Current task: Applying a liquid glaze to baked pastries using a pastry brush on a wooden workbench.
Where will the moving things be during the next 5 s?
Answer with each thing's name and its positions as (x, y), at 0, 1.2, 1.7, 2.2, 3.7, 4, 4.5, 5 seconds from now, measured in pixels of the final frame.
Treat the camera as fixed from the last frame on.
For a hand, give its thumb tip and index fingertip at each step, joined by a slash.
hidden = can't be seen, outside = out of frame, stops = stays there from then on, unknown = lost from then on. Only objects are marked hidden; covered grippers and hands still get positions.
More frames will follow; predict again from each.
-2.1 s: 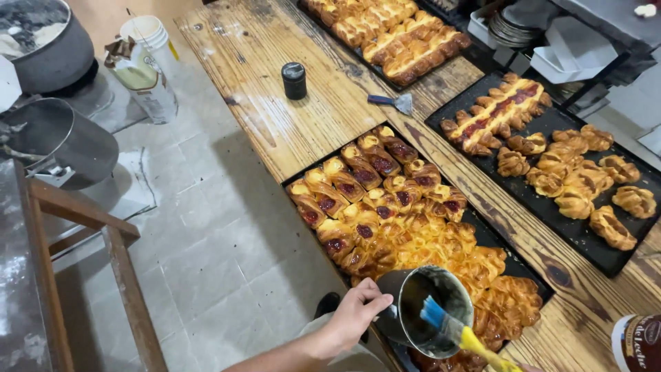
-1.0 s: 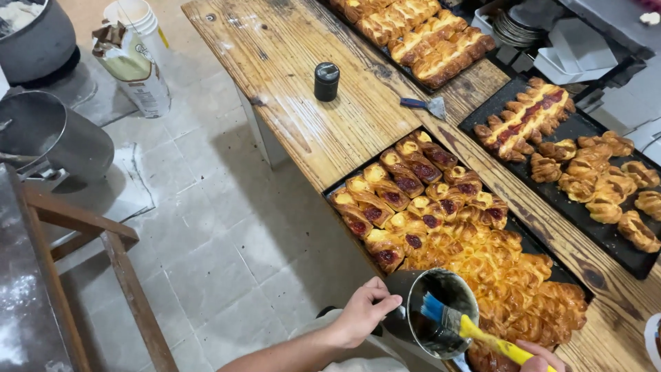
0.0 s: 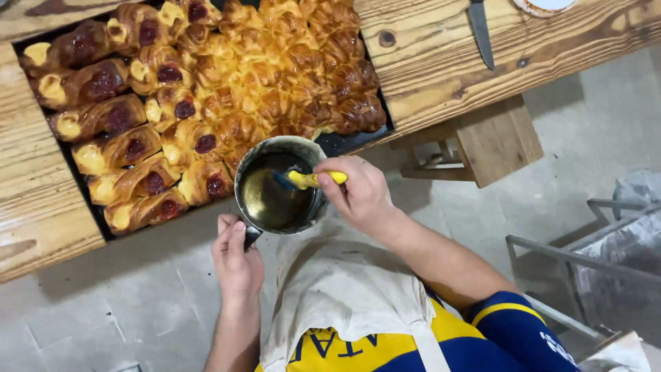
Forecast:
metal glaze pot with handle: (282, 186) (295, 172) (266, 175) (262, 179) (246, 202) (264, 197) (268, 182) (244, 180)
yellow pastry brush with blue bristles: (309, 181) (400, 110) (374, 106) (403, 116) (340, 157) (328, 183) (350, 117) (326, 121)
left hand: (242, 225)/(252, 229) (253, 215)/(265, 227) (228, 222)/(242, 224) (222, 227)/(236, 229) (209, 252)/(225, 257) (228, 240)/(235, 258) (231, 225)/(242, 231) (205, 229)/(220, 243)
right hand: (322, 176)/(317, 170) (426, 101)/(421, 101) (383, 111)/(387, 106) (416, 122)/(415, 119) (362, 167)/(357, 157) (379, 180)/(365, 171) (403, 91)/(383, 96) (350, 103)/(349, 103)

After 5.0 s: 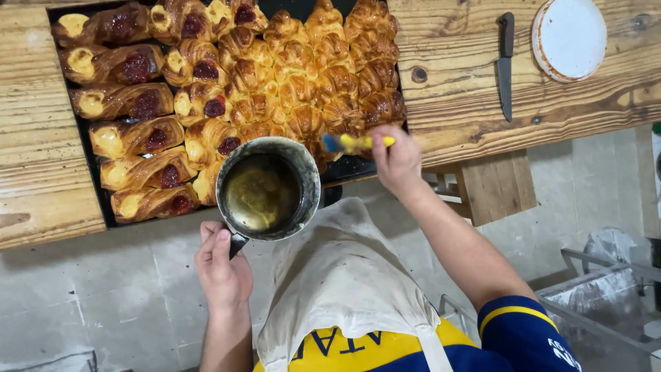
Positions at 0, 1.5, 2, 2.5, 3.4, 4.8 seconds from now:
metal glaze pot with handle: (268, 188) (257, 196) (277, 180) (313, 154) (306, 130) (296, 136)
yellow pastry brush with blue bristles: (357, 143) (378, 114) (363, 172) (376, 107) (377, 15) (353, 64)
left hand: (223, 231)/(235, 247) (216, 243)/(227, 254) (238, 221)/(246, 236) (272, 188)/(277, 207) (276, 177)/(287, 192) (274, 186)/(283, 207)
right hand: (385, 130)/(382, 129) (393, 117)/(392, 110) (426, 162)/(406, 156) (427, 74)/(406, 83) (390, 10)/(388, 14) (362, 79)/(359, 69)

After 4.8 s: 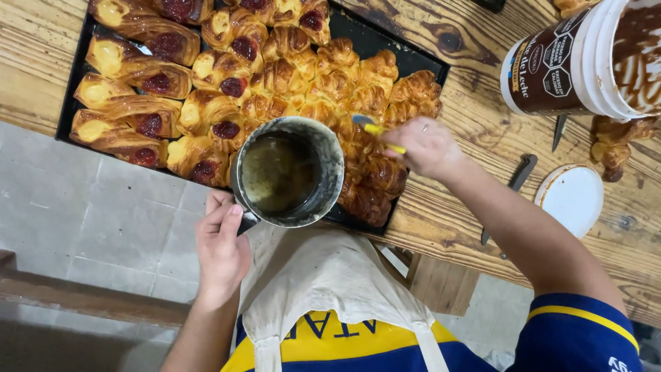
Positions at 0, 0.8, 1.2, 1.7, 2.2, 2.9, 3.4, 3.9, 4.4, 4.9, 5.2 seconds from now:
metal glaze pot with handle: (288, 172) (303, 155) (318, 140) (311, 136) (261, 137) (236, 183) (177, 213) (176, 229) (211, 228) (196, 221) (212, 225)
yellow pastry brush with blue bristles: (379, 133) (384, 179) (378, 144) (437, 84) (400, 128) (349, 202) (348, 208) (336, 157) (269, 243) (224, 235) (244, 234)
left hand: (240, 207)/(236, 231) (257, 183)/(250, 207) (270, 167)/(263, 191) (256, 168)/(254, 190) (205, 178)/(215, 194) (173, 211)/(177, 232) (114, 244)/(128, 256) (113, 259)/(124, 278) (154, 249)/(157, 267) (144, 247)/(150, 265) (156, 248)/(160, 264)
right hand: (379, 151)/(381, 140) (439, 195)/(427, 179) (429, 128)/(406, 125) (476, 80)/(464, 78) (447, 121)/(432, 122) (385, 213)/(375, 206) (380, 220)/(369, 213) (371, 162)/(366, 159) (317, 251)/(308, 240) (249, 222)/(241, 218) (267, 233)/(267, 221)

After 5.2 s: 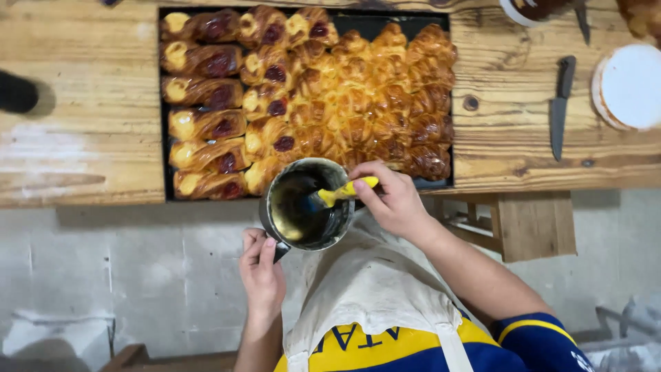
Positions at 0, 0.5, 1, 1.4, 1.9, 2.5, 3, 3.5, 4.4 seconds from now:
metal glaze pot with handle: (308, 205) (416, 183) (541, 149) (541, 115) (528, 110) (540, 109) stops
yellow pastry brush with blue bristles: (339, 193) (472, 190) (577, 153) (574, 113) (557, 104) (571, 98) stops
black lidded tumbler: (15, 93) (15, 93) (15, 93) (15, 93) (15, 93) (15, 93) (15, 93) (15, 93) outside
left hand: (271, 240)/(277, 256) (365, 201)/(367, 218) (498, 162)/(503, 172) (507, 130)/(506, 139) (509, 128)/(491, 130) (477, 210)/(477, 200) (259, 313)/(262, 303) (207, 304)/(210, 298) (34, 76)/outside
right hand: (358, 182)/(353, 177) (503, 192)/(501, 180) (569, 237)/(566, 231) (517, 296)/(513, 299) (518, 294)/(510, 297) (478, 280)/(476, 281) (425, 241)/(420, 242) (324, 250)/(311, 238) (159, 235)/(165, 210)

